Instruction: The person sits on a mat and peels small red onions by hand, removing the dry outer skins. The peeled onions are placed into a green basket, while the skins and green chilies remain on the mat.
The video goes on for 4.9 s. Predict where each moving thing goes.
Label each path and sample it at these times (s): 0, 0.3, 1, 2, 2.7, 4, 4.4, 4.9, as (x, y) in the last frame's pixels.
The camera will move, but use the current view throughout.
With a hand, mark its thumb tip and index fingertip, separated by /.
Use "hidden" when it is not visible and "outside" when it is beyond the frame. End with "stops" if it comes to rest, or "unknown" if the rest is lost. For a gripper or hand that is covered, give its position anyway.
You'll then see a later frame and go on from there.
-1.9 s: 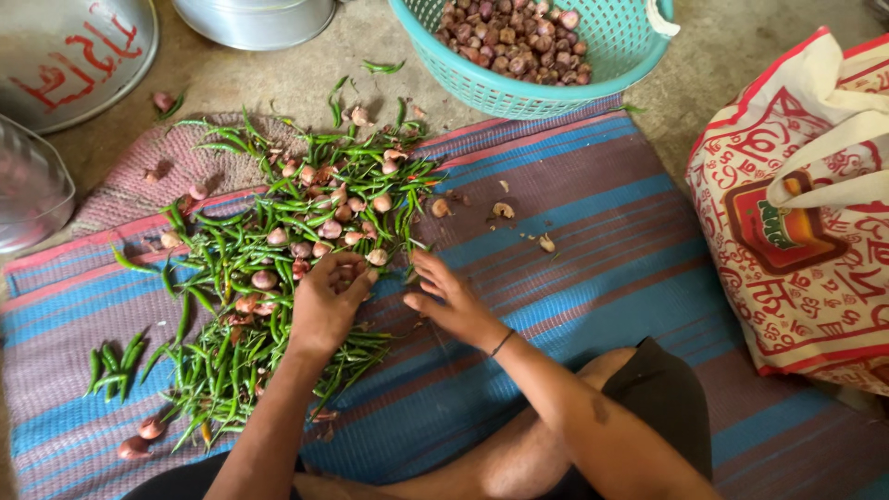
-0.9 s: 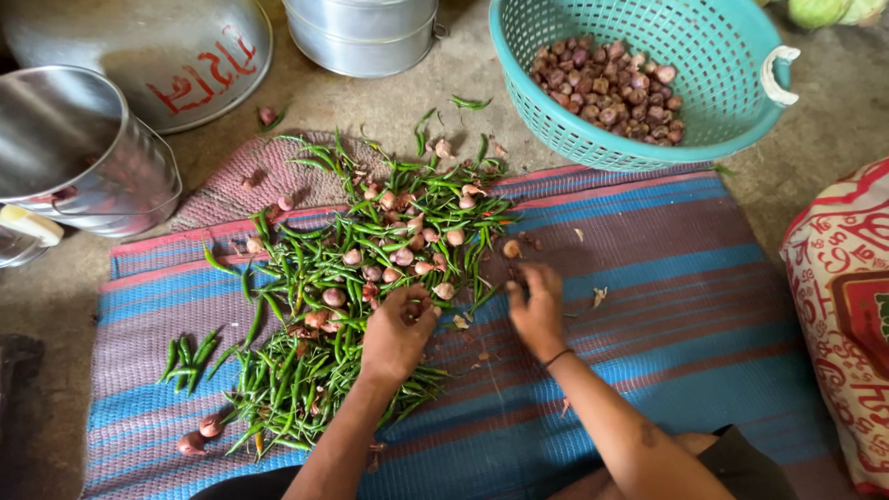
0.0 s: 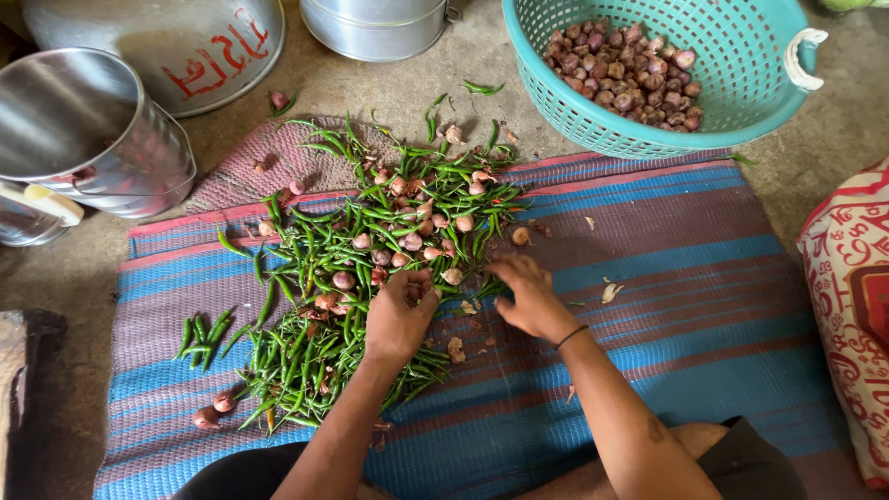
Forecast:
handful of small red onions: (414, 292) (414, 292) (394, 292) (410, 267) (511, 259) hidden (504, 254) (506, 257)
small orange-brown onion: (521, 235) (521, 235) (521, 235) (521, 235) (511, 262) hidden hidden hidden
left hand: (435, 294)/(424, 279) (434, 292)/(424, 276) (410, 280)/(409, 283) (410, 243)/(416, 256) (426, 257)/(426, 235) (521, 268)/(526, 239) (405, 256)/(407, 231) (436, 263)/(437, 238)
right hand: (495, 302)/(490, 267) (490, 308)/(497, 290) (452, 291)/(465, 279) (542, 245)/(537, 223) (508, 232)/(505, 234) (517, 232)/(504, 233) (516, 221)/(503, 239) (511, 228)/(501, 234)

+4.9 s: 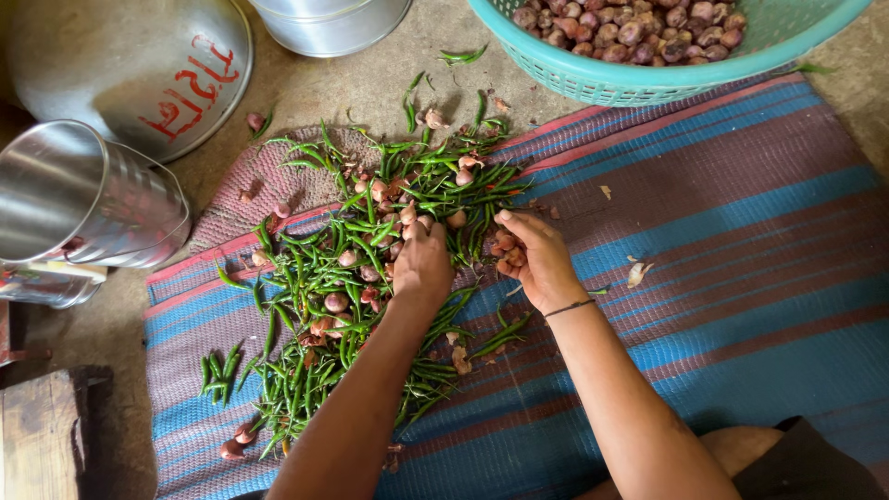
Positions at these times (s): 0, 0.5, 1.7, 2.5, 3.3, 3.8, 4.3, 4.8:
handful of small red onions: (507, 250) (509, 249) (505, 237) (425, 311) (447, 314) (443, 308) (441, 302) (431, 299)
small pink onion: (464, 176) (464, 176) (464, 176) (464, 176) (464, 176) (464, 176) (469, 168) (488, 185)
left hand: (438, 263)/(435, 235) (447, 259)/(429, 231) (410, 244)/(427, 269) (411, 286)/(434, 286) (424, 291)/(435, 276) (415, 287)/(434, 273) (418, 283)/(437, 269) (400, 279)/(424, 260)
right hand: (506, 217)/(498, 223) (508, 214)/(499, 221) (545, 197)/(503, 201) (403, 322)/(402, 281) (462, 225)/(455, 215) (471, 165)/(462, 155) (470, 190)/(469, 165) (481, 205)/(483, 185)

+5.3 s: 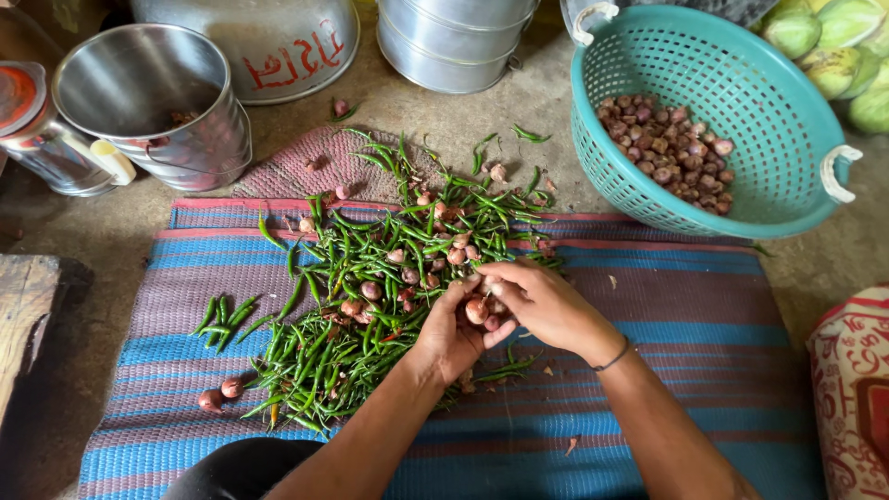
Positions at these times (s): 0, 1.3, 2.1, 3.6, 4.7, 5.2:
few small red onions: hidden hidden hidden hidden (513, 284) (597, 309)
left hand: (472, 276)/(489, 289) (536, 155)/(511, 133) (478, 188)/(495, 169) (356, 153)/(348, 145) (506, 260)/(515, 270) (576, 271)/(612, 284)
right hand: (496, 290)/(482, 268) (622, 284)/(609, 280) (569, 304)/(569, 288) (558, 311)/(555, 305) (639, 281)/(583, 272) (711, 300)/(649, 282)

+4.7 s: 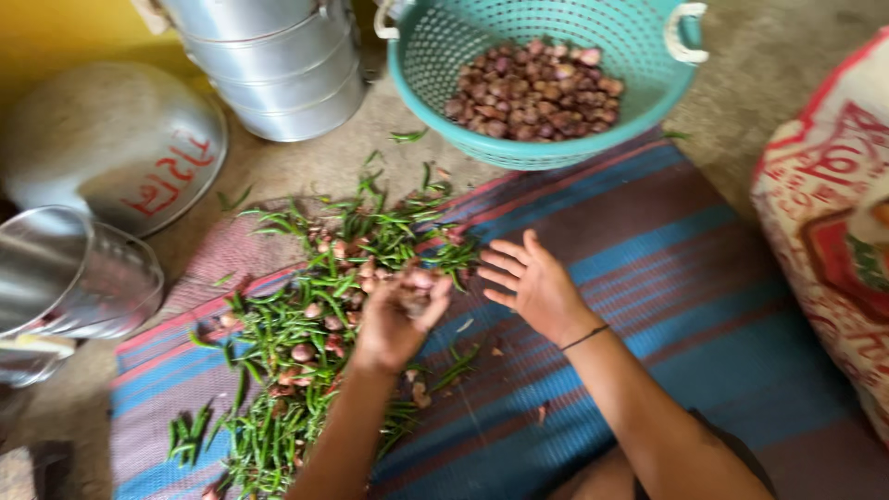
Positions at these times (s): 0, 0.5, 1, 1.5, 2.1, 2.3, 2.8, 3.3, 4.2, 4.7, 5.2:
few small red onions: (417, 290) (503, 278) hidden hidden hidden hidden hidden hidden hidden hidden hidden
bunch of small red onions: hidden hidden hidden hidden hidden (426, 286) (506, 291) (511, 282) stops
left hand: (397, 272)/(415, 276) (466, 252)/(505, 248) (445, 152)/(406, 128) (374, 309)/(393, 271) (385, 299)/(389, 262) (425, 281)/(419, 260) (514, 303)/(497, 261) (413, 330)/(416, 317) (378, 256)/(367, 245) (378, 266)/(365, 236) (395, 286)/(377, 249)
right hand: (534, 230)/(491, 242) (601, 219)/(547, 225) (565, 229)/(555, 228) (494, 282)/(499, 262) (494, 283)/(496, 263) (490, 275)/(484, 265) (501, 264)/(496, 271) (505, 258)/(504, 267) (503, 261)/(492, 258) (486, 283)/(487, 279) (504, 248)/(496, 266)

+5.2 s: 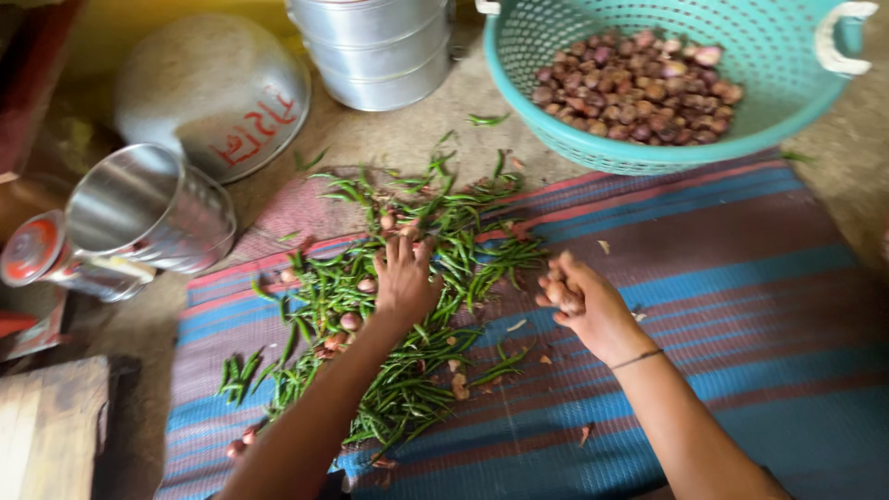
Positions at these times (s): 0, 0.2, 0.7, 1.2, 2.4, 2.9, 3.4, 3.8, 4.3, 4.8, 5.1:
bunch of small red onions: (561, 292) (567, 269) (530, 212) hidden hidden hidden hidden hidden hidden hidden hidden
couple of small red onions: hidden hidden hidden hidden (406, 299) (410, 294) (464, 295) (489, 306) hidden hidden hidden
left hand: (441, 279)/(429, 238) (501, 268)/(507, 262) (525, 166)/(528, 189) (535, 323)/(549, 293) (376, 323)/(367, 316) (377, 324)/(357, 304) (367, 323)/(355, 300) (362, 329)/(361, 309) (351, 342)/(345, 316) (324, 368)/(321, 351) (324, 357)/(321, 342)
right hand: (564, 260)/(551, 277) (592, 241)/(560, 249) (633, 243)/(595, 250) (582, 252)/(578, 250) (411, 301)/(407, 286) (412, 306)/(414, 287) (462, 290)/(466, 279) (498, 319)/(496, 295) (518, 373)/(506, 342) (469, 317)/(466, 308) (436, 293)/(437, 293)

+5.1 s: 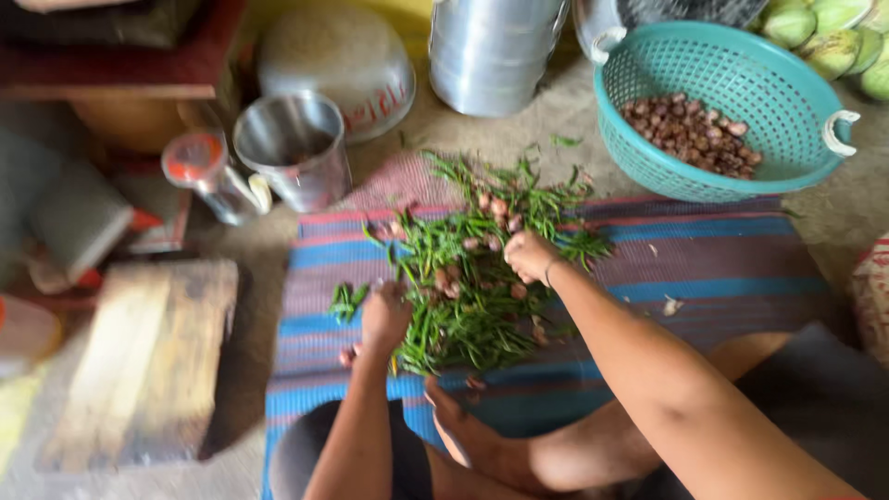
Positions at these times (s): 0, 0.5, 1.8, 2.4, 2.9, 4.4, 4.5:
small purple-pink onions: hidden hidden (504, 277) (524, 255) (499, 265) (522, 228) (523, 227)
left hand: (401, 293)/(397, 282) (420, 283)/(401, 253) (434, 288)/(430, 267) (480, 330)/(478, 294) (499, 332)/(501, 310) (489, 289)/(485, 273) (493, 290)/(484, 274)
right hand: (505, 253)/(505, 254) (586, 228)/(581, 217) (498, 287)/(508, 277) (504, 238)/(508, 248) (497, 271)/(495, 267) (518, 222)/(511, 223) (518, 222)/(513, 222)

